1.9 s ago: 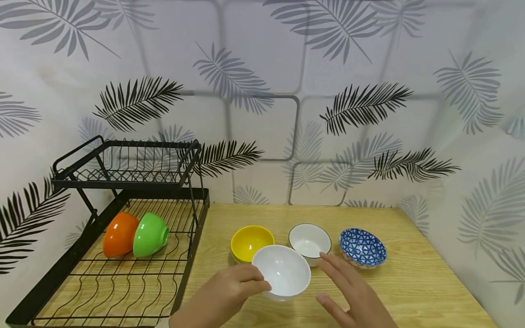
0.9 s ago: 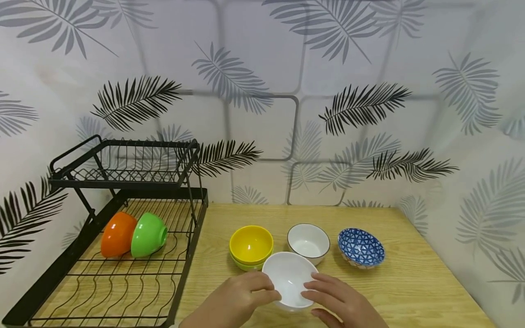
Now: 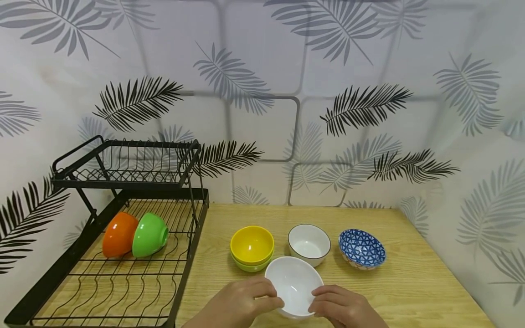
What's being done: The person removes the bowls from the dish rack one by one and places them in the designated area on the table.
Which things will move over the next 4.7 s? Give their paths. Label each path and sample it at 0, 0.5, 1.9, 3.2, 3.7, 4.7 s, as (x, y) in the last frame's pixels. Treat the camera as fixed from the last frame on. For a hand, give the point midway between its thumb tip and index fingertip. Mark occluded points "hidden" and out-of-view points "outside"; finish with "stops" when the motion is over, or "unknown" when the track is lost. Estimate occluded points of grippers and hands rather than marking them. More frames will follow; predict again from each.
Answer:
plain white bowl: (294, 287) (294, 284) (356, 257) (419, 248) (420, 250) (414, 250)
left hand: (283, 304) (282, 295) (230, 251) (199, 250) (194, 254) (193, 253)
right hand: (309, 301) (311, 300) (363, 276) (412, 260) (411, 257) (404, 257)

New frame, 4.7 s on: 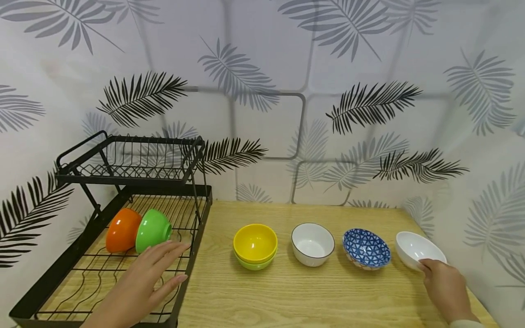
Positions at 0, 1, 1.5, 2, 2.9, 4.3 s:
left hand: (196, 251) (195, 251) (196, 247) (195, 244) (179, 223) (162, 217)
right hand: (410, 258) (407, 259) (400, 256) (384, 260) (361, 269) (355, 271)

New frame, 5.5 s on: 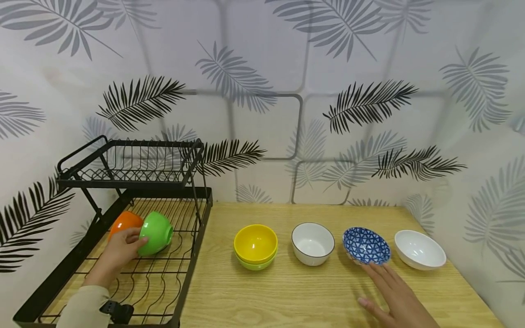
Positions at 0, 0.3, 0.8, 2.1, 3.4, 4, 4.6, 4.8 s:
bright green bowl: (155, 233) (155, 233) (155, 232) (155, 227) (152, 232) (156, 233) (166, 237) (171, 238)
left hand: (157, 227) (157, 228) (156, 229) (153, 222) (148, 229) (152, 233) (159, 238) (163, 239)

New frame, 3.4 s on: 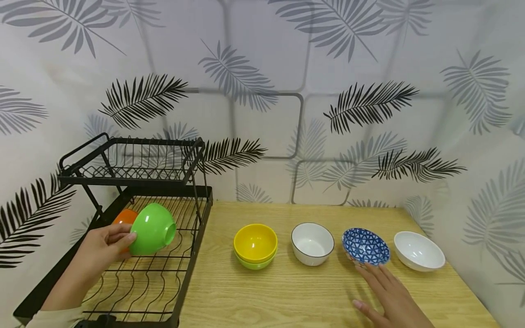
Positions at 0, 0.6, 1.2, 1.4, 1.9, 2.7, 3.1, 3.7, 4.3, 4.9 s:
bright green bowl: (153, 230) (157, 231) (167, 235) (171, 236) (189, 240) (210, 248) (224, 253) (249, 258) (268, 263) (283, 272)
left hand: (148, 226) (152, 231) (160, 236) (164, 237) (179, 243) (199, 258) (214, 265) (239, 270) (253, 278) (273, 291)
right hand: (348, 274) (347, 274) (347, 274) (346, 275) (345, 276) (345, 277) (346, 277) (344, 277) (343, 272) (338, 270)

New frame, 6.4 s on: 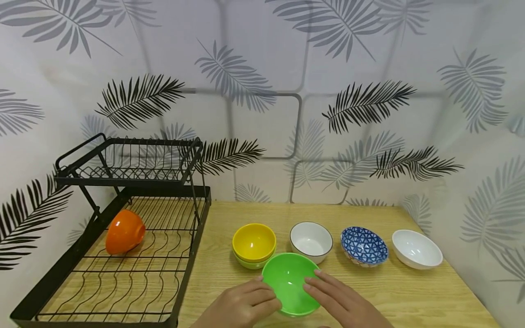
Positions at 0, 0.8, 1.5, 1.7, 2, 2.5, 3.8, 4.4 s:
bright green bowl: (292, 283) (295, 286) (296, 288) (296, 289) (298, 291) (304, 286) (374, 252) (408, 242)
left hand: (282, 306) (284, 307) (284, 307) (285, 307) (284, 303) (263, 284) (214, 256) (203, 253)
right hand: (304, 295) (307, 303) (309, 308) (310, 309) (311, 311) (317, 303) (379, 269) (403, 256)

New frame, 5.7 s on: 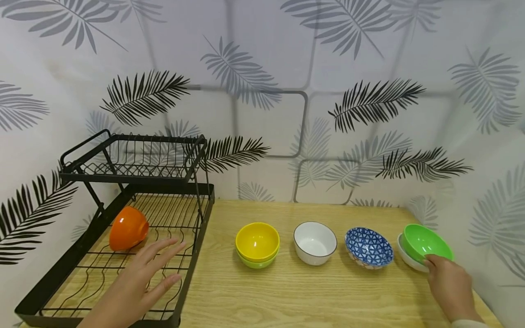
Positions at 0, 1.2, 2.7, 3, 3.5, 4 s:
left hand: (192, 251) (191, 249) (169, 229) (165, 221) (155, 215) (151, 213)
right hand: (415, 254) (409, 252) (370, 261) (366, 261) (363, 262) (363, 266)

